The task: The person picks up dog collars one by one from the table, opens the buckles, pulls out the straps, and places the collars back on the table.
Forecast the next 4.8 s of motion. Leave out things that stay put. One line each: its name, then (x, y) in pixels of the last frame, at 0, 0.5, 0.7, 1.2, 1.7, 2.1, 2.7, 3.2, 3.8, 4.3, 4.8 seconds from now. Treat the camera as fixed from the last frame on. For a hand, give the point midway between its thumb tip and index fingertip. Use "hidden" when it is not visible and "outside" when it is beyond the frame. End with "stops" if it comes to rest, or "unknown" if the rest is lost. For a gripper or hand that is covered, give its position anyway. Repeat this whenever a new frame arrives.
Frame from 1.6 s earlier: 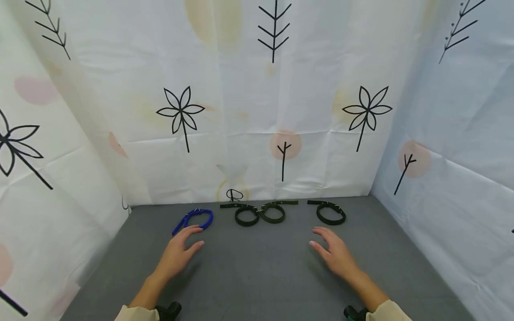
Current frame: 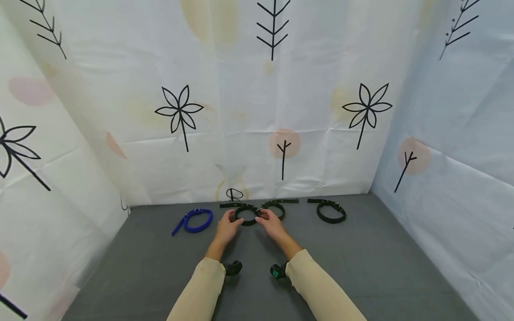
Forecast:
black dog collar: (247, 215) (248, 215) (249, 216) (258, 218) (258, 232) (259, 247) (257, 251) (259, 250) (262, 244) (258, 247) (259, 249)
left hand: (236, 215) (239, 216) (239, 218) (244, 217) (232, 214) (236, 223) (258, 244) (259, 249) (257, 237) (255, 243) (258, 245)
right hand: (257, 215) (256, 213) (259, 214) (262, 208) (264, 224) (262, 239) (260, 247) (260, 247) (266, 236) (264, 239) (261, 245)

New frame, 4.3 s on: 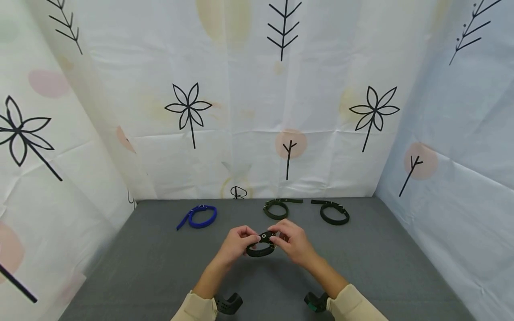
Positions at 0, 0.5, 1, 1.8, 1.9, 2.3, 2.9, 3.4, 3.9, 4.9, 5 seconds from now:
black dog collar: (262, 244) (263, 247) (264, 242) (262, 244) (262, 244) (264, 242) (264, 241) (270, 238) (271, 238) (271, 246) (269, 245)
left hand: (258, 240) (261, 242) (258, 240) (259, 242) (259, 242) (257, 239) (255, 240) (263, 241) (269, 239) stops
right hand: (267, 236) (265, 242) (270, 235) (263, 244) (264, 243) (272, 234) (282, 222) (278, 225) stops

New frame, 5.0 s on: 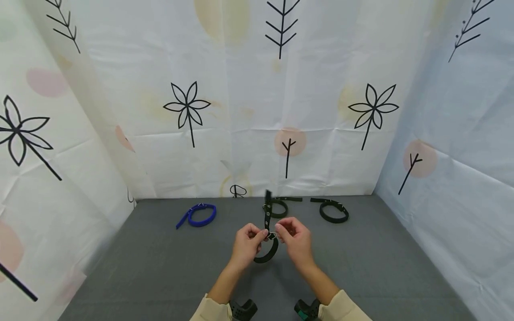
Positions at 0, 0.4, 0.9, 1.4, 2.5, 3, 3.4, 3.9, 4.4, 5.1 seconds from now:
black dog collar: (268, 243) (266, 245) (266, 247) (264, 244) (266, 250) (267, 251) (265, 246) (273, 258) (271, 255) (270, 235)
left hand: (265, 235) (262, 234) (260, 235) (252, 229) (256, 231) (255, 232) (242, 227) (244, 231) (226, 222) (215, 227)
right hand: (276, 226) (270, 236) (272, 240) (279, 243) (268, 237) (271, 240) (283, 249) (295, 251) (312, 229) (334, 225)

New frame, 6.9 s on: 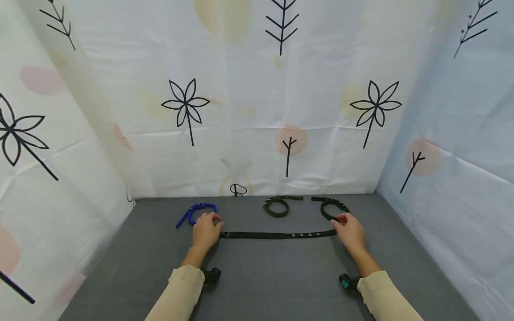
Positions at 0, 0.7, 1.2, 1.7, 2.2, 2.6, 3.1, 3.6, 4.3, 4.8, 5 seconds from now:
olive green dog collar: (277, 207) (277, 207) (277, 207) (271, 210) (268, 217) (272, 222) (274, 221) (273, 227) (273, 239) (271, 234) (270, 234)
left hand: (220, 223) (253, 207) (261, 207) (259, 208) (260, 214) (269, 217) (274, 225) (271, 226) (270, 233) (267, 229) (266, 228)
right hand: (335, 221) (299, 202) (284, 203) (280, 206) (278, 214) (279, 217) (275, 217) (276, 226) (273, 234) (277, 225) (278, 223)

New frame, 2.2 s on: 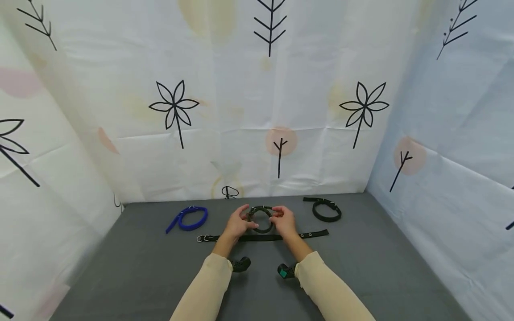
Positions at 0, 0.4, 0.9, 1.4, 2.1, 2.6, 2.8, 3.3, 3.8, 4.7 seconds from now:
olive green dog collar: (260, 218) (264, 224) (266, 223) (264, 229) (265, 241) (263, 236) stops
left hand: (252, 216) (261, 219) (266, 226) (262, 228) (262, 235) (259, 231) (258, 230) (260, 236) (258, 232) (257, 237)
right hand: (270, 215) (271, 218) (267, 219) (268, 228) (265, 236) (269, 226) (269, 225) (262, 234) (271, 223) (272, 219)

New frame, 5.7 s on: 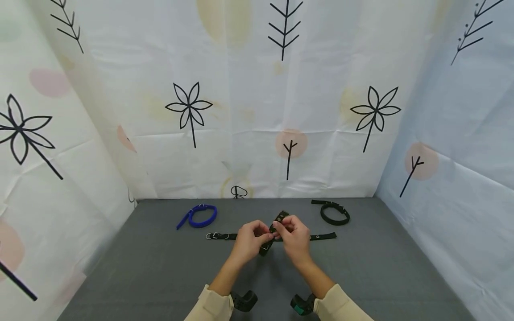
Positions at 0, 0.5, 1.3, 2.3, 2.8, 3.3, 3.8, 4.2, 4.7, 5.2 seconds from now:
olive green dog collar: (271, 236) (272, 236) (267, 243) (267, 242) (268, 252) (266, 256) (268, 258) (268, 256) (268, 263) (269, 248)
left hand: (270, 236) (271, 237) (265, 232) (252, 224) (261, 232) (255, 236) (259, 238) (257, 238) (239, 227) (212, 218)
right hand: (276, 225) (278, 225) (272, 231) (282, 241) (274, 242) (278, 247) (273, 241) (275, 242) (294, 239) (318, 231)

